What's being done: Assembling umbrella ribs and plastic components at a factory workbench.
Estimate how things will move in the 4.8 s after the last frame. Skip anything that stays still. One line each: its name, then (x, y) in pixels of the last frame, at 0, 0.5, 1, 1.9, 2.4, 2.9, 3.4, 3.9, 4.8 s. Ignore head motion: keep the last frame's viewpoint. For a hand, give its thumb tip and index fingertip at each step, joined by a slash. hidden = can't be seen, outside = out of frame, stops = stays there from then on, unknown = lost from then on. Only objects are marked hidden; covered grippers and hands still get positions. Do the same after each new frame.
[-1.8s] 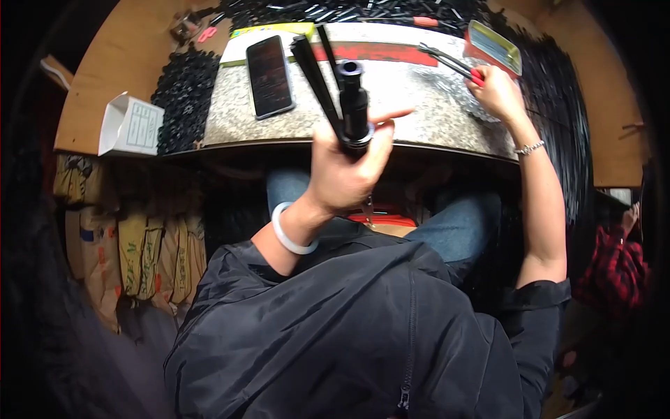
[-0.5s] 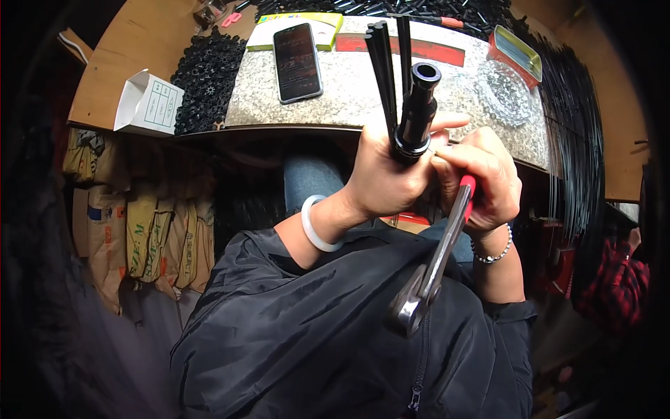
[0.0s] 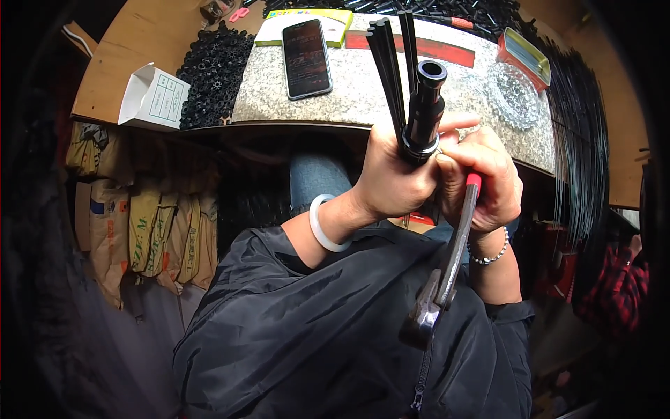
black umbrella rib assembly with plastic runner: (414, 120) (366, 96) (387, 99) (393, 106) (305, 109) (516, 224) (482, 150) (471, 159) (453, 155)
red-handled cutting pincers: (455, 246) (487, 107) (470, 157) (468, 157) (470, 124) stops
left hand: (453, 162)/(467, 116) (418, 106)/(435, 90) (425, 119)/(441, 93) (411, 98)/(427, 80) (311, 68)/(328, 43) (391, 191)/(391, 185) (215, 105)/(207, 102) (223, 74)/(221, 63) (490, 61)/(511, 44)
right hand: (429, 163)/(447, 142) (470, 154)/(453, 118) (487, 202)/(466, 166) (472, 184)/(481, 187) (423, 246)/(428, 222) (536, 222)/(505, 215) (451, 172)/(451, 172) (455, 179)/(447, 176) (444, 172)/(430, 178)

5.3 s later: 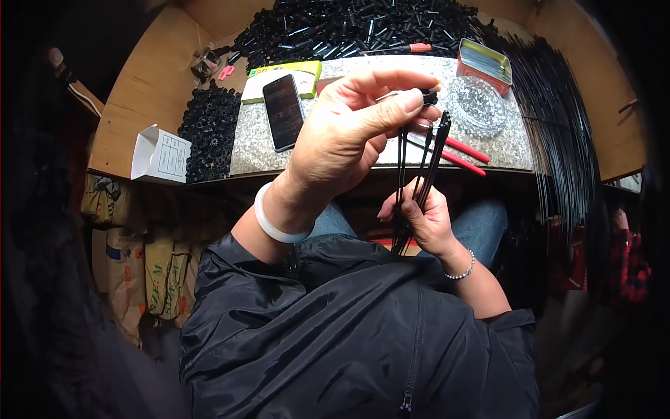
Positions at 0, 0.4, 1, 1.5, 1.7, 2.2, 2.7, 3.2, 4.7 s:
black umbrella rib assembly with plastic runner: (417, 180) (419, 184) (420, 191) (418, 186) (420, 185) (415, 197) (415, 196) (398, 149) (343, 131)
round black plastic notched cap: (427, 98) (432, 116) (438, 142) (429, 140) (424, 117) (423, 133) (420, 147) (404, 127) (343, 116)
left hand: (405, 94)/(428, 71) (426, 145)/(436, 99) (422, 156)/(439, 129) (418, 165)/(406, 53) (415, 161)/(422, 84) (415, 156)/(428, 111) (418, 168)/(447, 121) (417, 140)/(402, 43) (360, 104)/(377, 98)
right hand: (406, 197)/(401, 202) (406, 202)/(398, 203) (442, 185)/(419, 168) (425, 184)/(419, 181) (413, 168)/(430, 169) (423, 184)/(431, 178) (431, 174)/(399, 184) (389, 172)/(392, 155) (473, 176)/(475, 149)

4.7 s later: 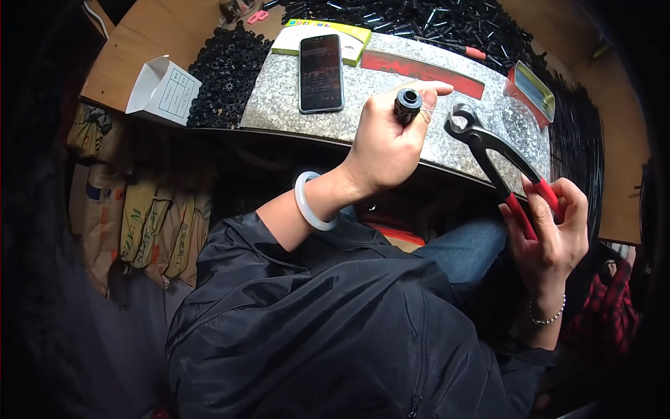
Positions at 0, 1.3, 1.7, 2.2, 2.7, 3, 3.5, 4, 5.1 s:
black umbrella rib assembly with plastic runner: (404, 115) (417, 147) (421, 147) (433, 158) (418, 154) (419, 155) (399, 154) (428, 166) (444, 167)
red-handled cutting pincers: (502, 168) (476, 196) (473, 206) (479, 201) (506, 116) (497, 115) (493, 109) (567, 162) (504, 240)
round black plastic notched cap: (409, 100) (425, 132) (430, 132) (440, 145) (423, 139) (423, 142) (400, 142) (432, 152) (441, 152)
left hand: (437, 94)/(449, 94) (457, 132)/(467, 129) (457, 131)/(471, 128) (461, 140)/(475, 133) (458, 135)/(469, 127) (459, 137)/(470, 129) (436, 129)/(451, 126) (469, 151)/(478, 139) (488, 154)/(486, 156)
right hand: (514, 204)/(529, 182) (491, 238)/(501, 200) (477, 257)/(478, 192) (481, 231)/(476, 243) (516, 136)/(521, 133) (512, 132)/(515, 129) (509, 132)/(513, 130) (544, 138)/(534, 138) (508, 199)/(521, 181)

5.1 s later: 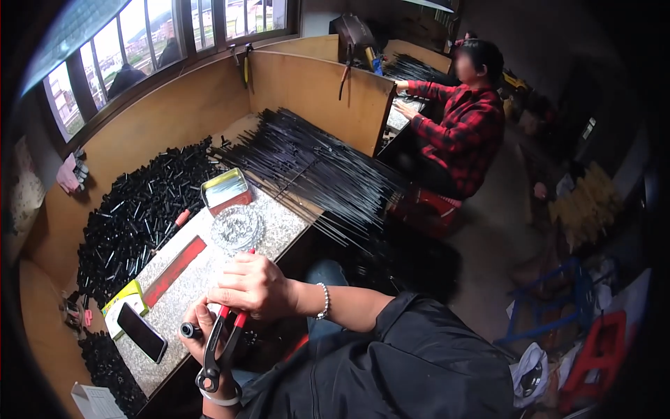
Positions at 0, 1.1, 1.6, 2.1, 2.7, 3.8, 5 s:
black umbrella rib assembly with plastic runner: (198, 332) (192, 330) (192, 333) (186, 325) (195, 324) (217, 301) outside
red-handled cutting pincers: (222, 337) (224, 366) (223, 368) (207, 287) (223, 314) (255, 275) (238, 267)
round black plastic notched cap: (188, 330) (182, 326) (184, 330) (178, 315) (188, 314) (206, 277) hidden
left hand: (199, 303)/(211, 294) (192, 311)/(187, 285) (200, 314)/(187, 288) (181, 313)/(187, 293) (187, 299)/(190, 279) (227, 302)/(217, 288) outside
right hand: (225, 306)/(215, 294) (211, 334)/(210, 326) (206, 338)/(205, 329) (246, 306)/(221, 300) (266, 318)/(261, 307) (264, 275)/(251, 261) (269, 269)/(264, 260)

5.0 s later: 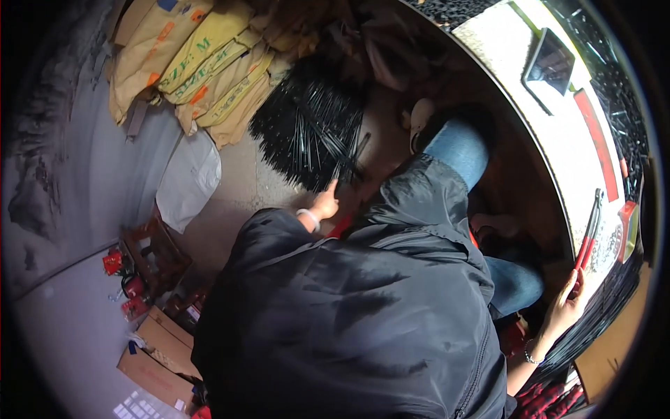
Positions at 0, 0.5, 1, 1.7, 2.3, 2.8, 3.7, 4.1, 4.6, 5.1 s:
black umbrella rib assembly with plastic runner: (348, 162) (338, 196) (330, 188) hidden hidden hidden hidden hidden hidden hidden
bundle of loose black umbrella ribs: hidden hidden hidden hidden (597, 319) (607, 332) hidden hidden hidden hidden
left hand: (337, 201)/(335, 177) (328, 212)/(328, 203) (307, 217)/(311, 200) (413, 127)/(420, 105) (524, 203)/(544, 197) (524, 204)/(543, 195) (590, 285)/(626, 272) unknown
right hand: (575, 275)/(581, 269) (569, 253)/(575, 246) (566, 252)/(571, 245) (578, 342)/(578, 347) (591, 325)/(591, 328) (599, 344)/(600, 343) unknown

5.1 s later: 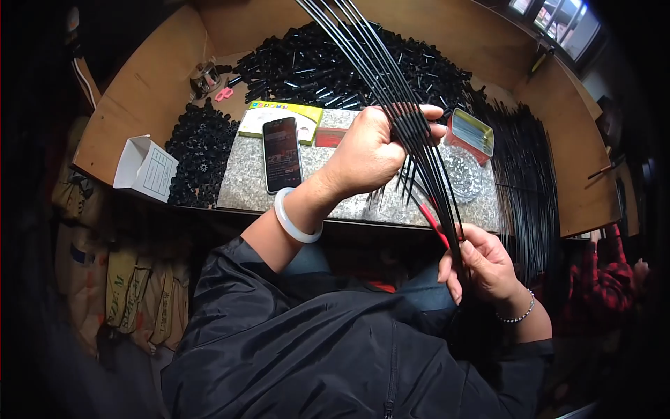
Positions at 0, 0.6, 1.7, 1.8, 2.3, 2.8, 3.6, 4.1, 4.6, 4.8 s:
bundle of loose black umbrella ribs: (419, 147) (409, 167) (381, 226) (380, 226) (380, 222) (380, 224) stops
short thin metal wire: hidden hidden hidden hidden hidden hidden (410, 120) (389, 130) (385, 127) (383, 127)
left hand: (425, 136)/(440, 114) (384, 122)/(398, 107) (377, 231)/(412, 231) (376, 230)/(411, 232) (377, 234)/(412, 230) (379, 232)/(412, 227) (374, 230)/(412, 231) (381, 228)/(414, 229) unknown
right hand: (463, 245)/(439, 228) (426, 260)/(418, 261) (440, 154)/(439, 149) (393, 160)/(396, 154) (371, 137)/(379, 143) (457, 120)/(464, 119) (418, 125)/(417, 121) (396, 130)/(396, 128) (393, 128)/(392, 125) (391, 129)/(390, 124)

